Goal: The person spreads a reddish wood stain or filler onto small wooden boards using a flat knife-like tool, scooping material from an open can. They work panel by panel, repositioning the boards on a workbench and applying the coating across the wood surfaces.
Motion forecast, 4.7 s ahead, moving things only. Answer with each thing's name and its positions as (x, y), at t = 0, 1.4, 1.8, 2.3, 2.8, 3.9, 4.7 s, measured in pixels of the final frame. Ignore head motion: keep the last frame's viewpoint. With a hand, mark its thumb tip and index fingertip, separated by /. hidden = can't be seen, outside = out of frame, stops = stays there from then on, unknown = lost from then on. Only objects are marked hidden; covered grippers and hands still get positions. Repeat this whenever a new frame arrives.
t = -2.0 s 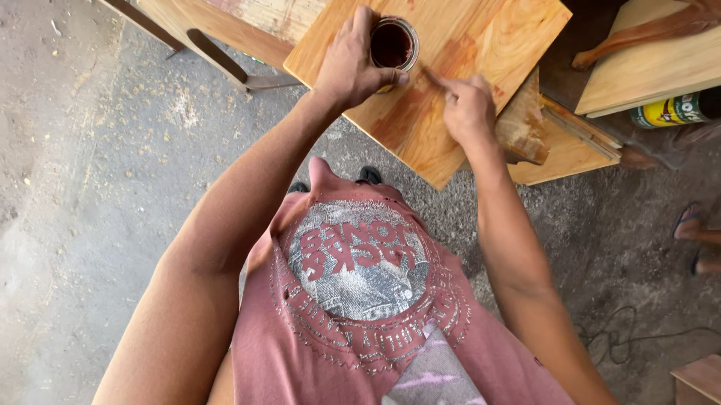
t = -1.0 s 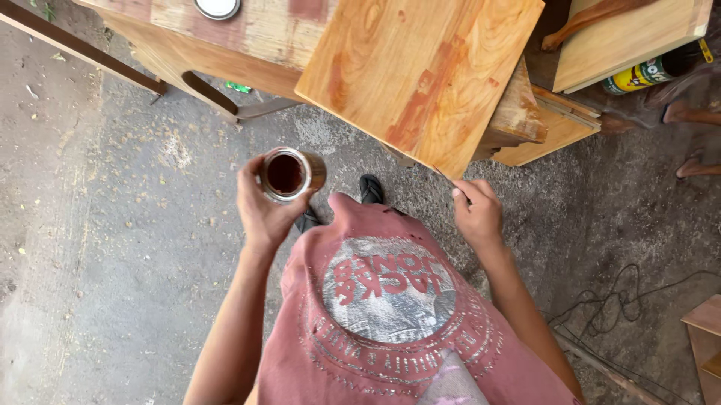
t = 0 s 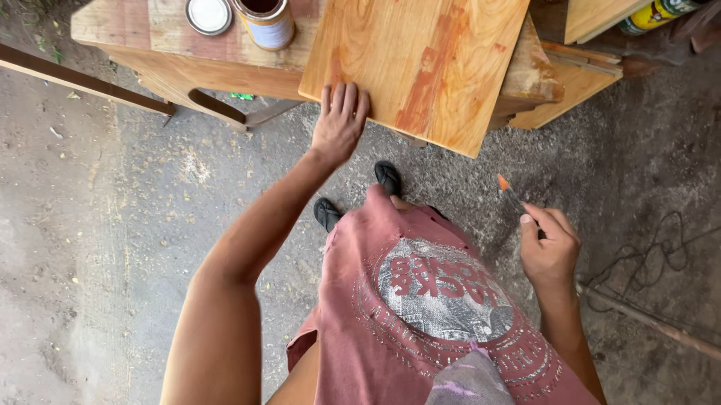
small flat knife: (514, 197) (553, 155) (529, 142) (479, 112) (484, 107) (477, 109) (498, 143)
wooden board with reddish filler patches: (417, 51) hidden (493, 84) (457, 87) (444, 86) stops
right hand: (525, 216)/(527, 202) (557, 174)/(555, 163) (540, 161)/(536, 150) (490, 127)/(489, 114) (486, 124)/(483, 109) (463, 129)/(463, 114) (500, 160)/(502, 146)

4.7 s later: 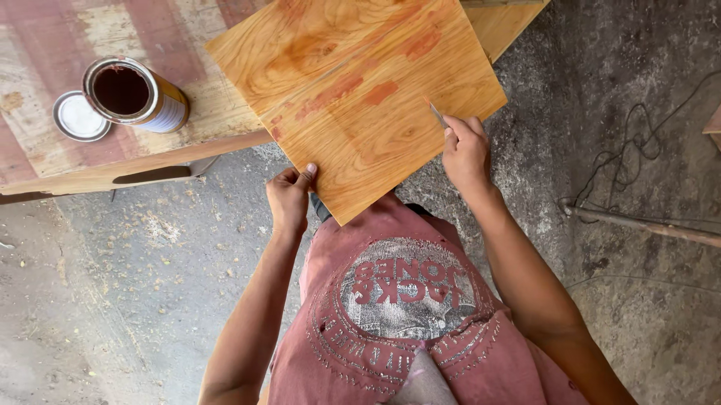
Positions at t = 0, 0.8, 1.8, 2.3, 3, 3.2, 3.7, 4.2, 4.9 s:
small metal can of reddish wood filler: (136, 96) (136, 96) (136, 96) (156, 88) (300, 171) (249, 137) (195, 60) (201, 62) (201, 59)
small flat knife: (438, 116) (363, 121) (365, 102) (356, 118) (321, 166) (359, 97) (326, 8) (317, 3) (316, 22)
wooden board with reddish filler patches: (356, 94) (365, 87) (359, 76) stops
left hand: (312, 165)/(314, 181) (322, 168)/(318, 180) (248, 142)/(204, 138) (214, 93)/(127, 81) (330, 174)/(281, 147) (281, 139)/(213, 117) (250, 61)/(159, 48) (251, 66)/(168, 52) (249, 59)/(164, 47)
right hand: (446, 131)/(443, 117) (386, 133)/(376, 118) (384, 125)/(371, 103) (377, 137)/(362, 121) (336, 167)/(336, 162) (383, 101)/(381, 96) (336, 10)/outside (331, 10)/outside (330, 14)/(320, 2)

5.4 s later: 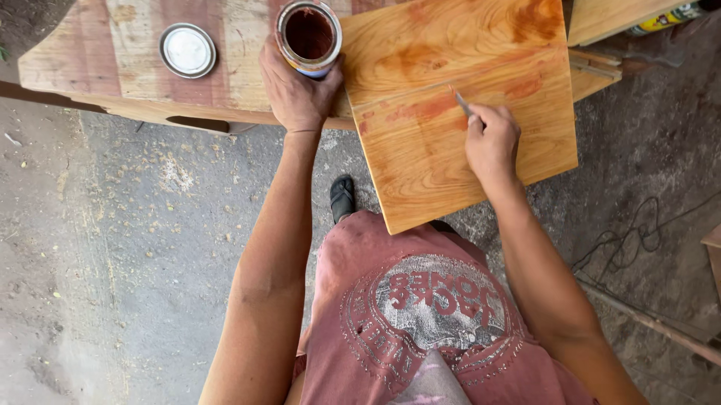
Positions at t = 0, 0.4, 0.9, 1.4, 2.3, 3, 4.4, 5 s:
round metal can lid: (187, 51) (187, 51) (187, 51) (187, 51) (187, 51) (187, 51) (288, 26) (201, 27)
small flat knife: (463, 104) (445, 104) (408, 119) (387, 121) (325, 39) (466, 146) (522, 148) (516, 164)
left hand: (341, 52)/(269, 18) (338, 49)/(262, 15) (340, 47)/(265, 12) (340, 47)/(267, 13) (339, 42)/(267, 7) (302, 75)/(227, 12) (294, 49)/outside (246, 26)/outside
right hand: (471, 110)/(467, 97) (450, 126)/(449, 109) (422, 140)/(423, 121) (398, 149)/(389, 132) (344, 55)/(330, 37) (481, 162)/(480, 146) (523, 169)/(524, 150) (523, 190)/(524, 174)

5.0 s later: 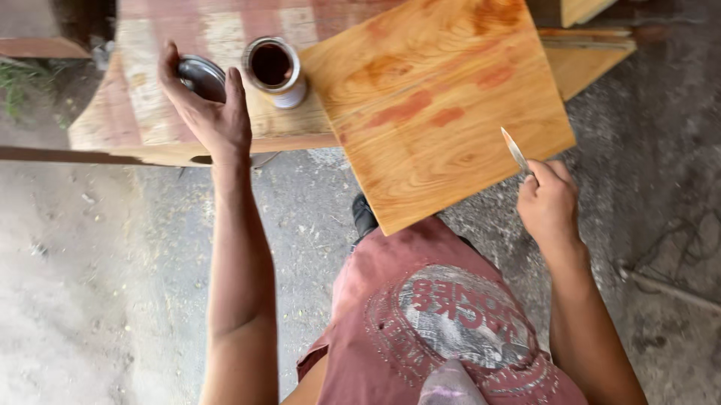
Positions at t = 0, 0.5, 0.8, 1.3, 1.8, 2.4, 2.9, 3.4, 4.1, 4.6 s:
small metal can of reddish wood filler: (276, 72) (278, 68) (288, 88) (373, 175) (416, 182) stops
round metal can lid: (201, 79) (237, 99) stops
small flat knife: (516, 152) (474, 154) (441, 150) (492, 154) (530, 158) (518, 137) (508, 140) (531, 145) (537, 129) (529, 135)
left hand: (240, 71)/(177, 53) (320, 97)/(246, 57) (315, 100)/(259, 62) (394, 197)/(369, 153) (417, 204)/(394, 156) (432, 208)/(401, 149) stops
right hand: (528, 177)/(527, 160) (496, 172)/(491, 154) (469, 161)/(459, 144) (397, 190)/(393, 173) (548, 187)/(548, 162) (530, 163)/(530, 144) (520, 165)/(519, 146) (528, 160)/(525, 145) (539, 148)/(535, 134) (534, 150)/(530, 139)

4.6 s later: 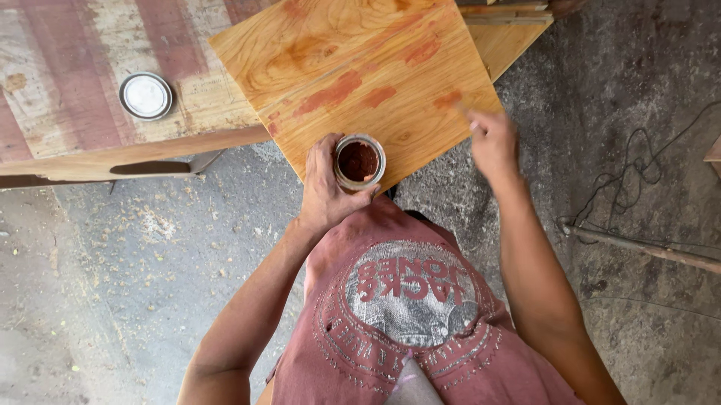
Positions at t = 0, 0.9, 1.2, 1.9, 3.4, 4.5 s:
small metal can of reddish wood filler: (358, 162) (359, 160) (360, 161) (360, 161) (364, 165) (367, 139)
small flat knife: (463, 109) (439, 110) (448, 110) (471, 116) (431, 93) (408, 149)
left hand: (373, 188)/(338, 135) (375, 187)/(342, 134) (375, 188)/(343, 135) (376, 189)/(342, 135) (369, 190)/(338, 141) (371, 169)/(344, 121)
right hand: (470, 123)/(465, 112) (458, 124)/(454, 109) (464, 124)/(461, 110) (477, 127)/(476, 114) (446, 105)/(440, 88) (439, 158)/(427, 143)

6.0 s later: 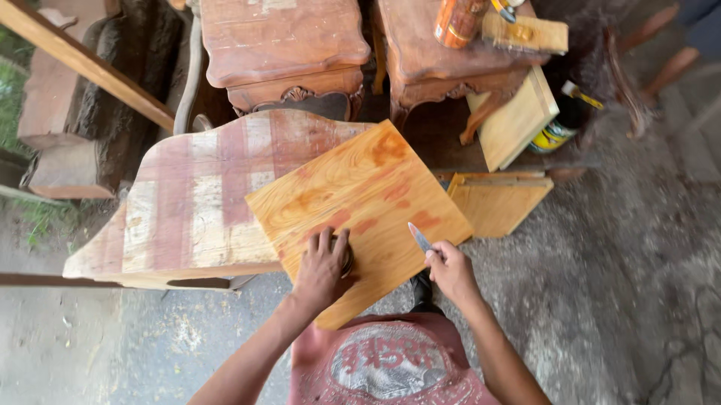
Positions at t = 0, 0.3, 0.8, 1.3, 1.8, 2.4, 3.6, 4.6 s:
small metal can of reddish wood filler: (341, 259) (344, 202) (392, 43) (328, 52) hidden hidden hidden hidden
round metal can lid: (341, 254) (345, 189) (407, 16) hidden hidden hidden hidden hidden
small flat knife: (420, 239) (436, 227) (492, 219) (444, 154) (446, 204) (429, 211) (396, 200) (379, 296)
wooden board with reddish filler patches: (360, 219) (360, 219) (360, 219) (360, 219) (360, 219) (344, 225) (341, 227) (360, 218)
left hand: (354, 278)/(343, 231) (353, 214)/(332, 173) (397, 44)/(375, 13) (348, 90)/(326, 60) (339, 359)/(314, 378) (320, 317)/(290, 321) (328, 354)/(303, 362) (322, 285)/(328, 282)
right hand: (429, 254)/(429, 255) (445, 236)/(443, 236) (500, 230)/(499, 233) (463, 165)/(457, 164) (445, 217)/(442, 212) (442, 216)/(436, 208) (409, 205)/(395, 201) (403, 300)/(391, 288)

